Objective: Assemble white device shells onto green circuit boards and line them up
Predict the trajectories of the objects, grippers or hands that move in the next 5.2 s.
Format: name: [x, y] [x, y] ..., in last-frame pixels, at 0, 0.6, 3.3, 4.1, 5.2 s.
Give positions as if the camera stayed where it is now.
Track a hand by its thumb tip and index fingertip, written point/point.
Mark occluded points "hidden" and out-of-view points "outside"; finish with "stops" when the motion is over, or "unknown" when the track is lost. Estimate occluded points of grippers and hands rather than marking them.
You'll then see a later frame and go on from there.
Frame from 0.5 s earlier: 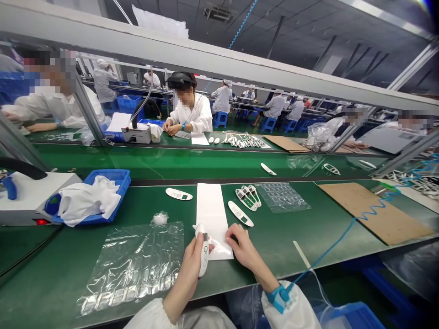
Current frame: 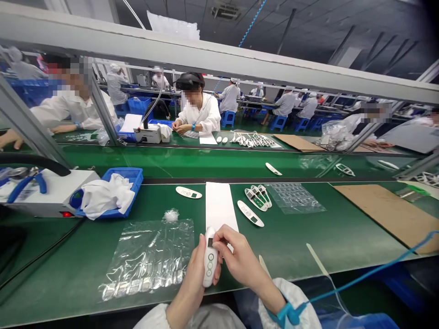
assembled white thermometer: [210, 257] [204, 261] [87, 184] stops
white device body with green circuit board: [254, 199] [254, 199] [246, 196] [145, 296] outside
clear plastic sheet with lenses: [150, 259] [150, 259] [150, 259] [150, 259] [148, 275]
right hand: [217, 242]/[217, 249] [214, 239]/[214, 247] [251, 203]/[253, 210] [157, 299]/[153, 315] [197, 318]/[181, 319]

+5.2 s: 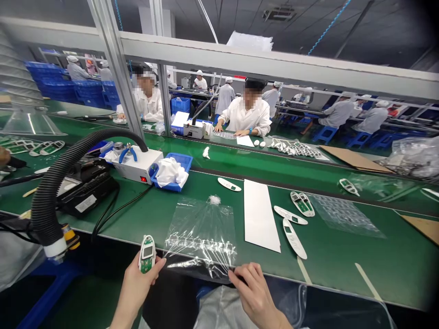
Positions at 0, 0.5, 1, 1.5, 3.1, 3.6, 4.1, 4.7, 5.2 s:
white device body with green circuit board: [147, 254] [141, 271] [195, 257] [205, 264] hidden [184, 247] [198, 254] stops
white front shell with window: [229, 185] [229, 185] [229, 185] [229, 185] [228, 183] [224, 225] [214, 260] stops
left hand: [166, 256]/[157, 258] [161, 271]/[149, 275] [195, 247]/[202, 251] [201, 247]/[212, 254] unknown
right hand: [240, 279]/[227, 274] [240, 290]/[231, 286] [233, 246]/[230, 248] [236, 250]/[238, 257] [242, 187]/[242, 189] [231, 202]/[226, 207] [231, 218]/[230, 221] [226, 232]/[227, 240] [218, 238]/[219, 241]

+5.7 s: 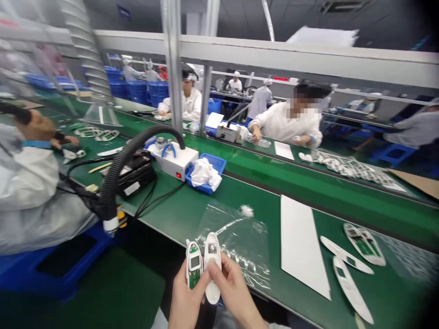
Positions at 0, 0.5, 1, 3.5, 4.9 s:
white device body with green circuit board: [194, 264] [98, 270] [91, 270] [285, 281] [285, 263]
white front shell with window: [213, 267] [111, 257] [101, 259] [291, 284] [286, 264]
left hand: [212, 267]/[205, 269] [80, 260]/[105, 259] [71, 261]/[100, 262] [292, 292]/[277, 278] [277, 237]/[293, 271]
right hand: [209, 258]/[209, 261] [116, 233]/[108, 256] [106, 238]/[103, 256] [298, 270]/[281, 258] [291, 248]/[294, 254]

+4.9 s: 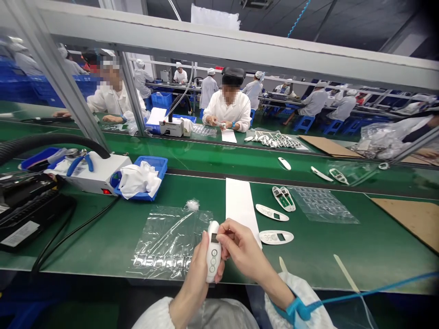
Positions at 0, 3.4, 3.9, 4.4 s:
white device body with green circuit board: [213, 252] [174, 147] stops
white front shell with window: [284, 164] [262, 193] stops
white device body with green circuit board: [339, 175] [339, 175] [287, 163] [253, 163]
right hand: [218, 234]/[220, 240] [263, 194]/[270, 201] [292, 173]/[293, 174] [270, 166]/[266, 170]

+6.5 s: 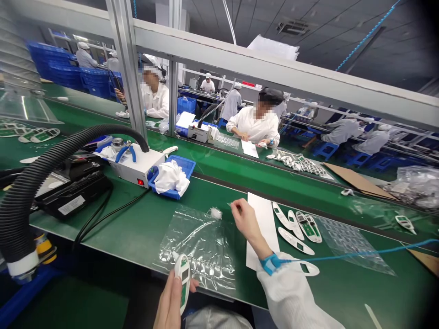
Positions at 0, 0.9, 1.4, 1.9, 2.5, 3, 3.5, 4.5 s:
white front shell with window: [303, 267] [298, 264] [251, 320] [208, 310] [201, 297] [211, 300] [214, 299] hidden
white device body with green circuit board: [182, 281] hidden hidden [193, 307] [189, 294] [202, 291] [205, 287] hidden
right hand: [231, 205]/[230, 211] [304, 258]/[305, 256] [261, 276]/[257, 282] [225, 266]/[221, 270] [226, 273]/[224, 282] [228, 273]/[228, 286] [223, 276]/[224, 281] unknown

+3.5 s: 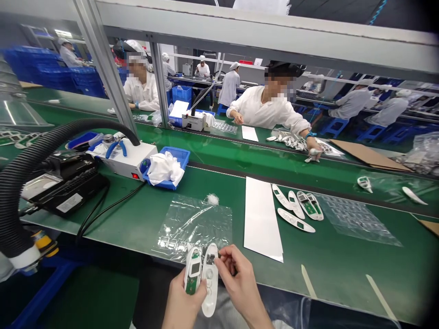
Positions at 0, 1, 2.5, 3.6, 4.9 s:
white front shell with window: [210, 279] hidden [90, 321] [141, 299] [255, 268]
white device body with green circuit board: [193, 270] hidden [78, 322] [143, 286] [239, 265]

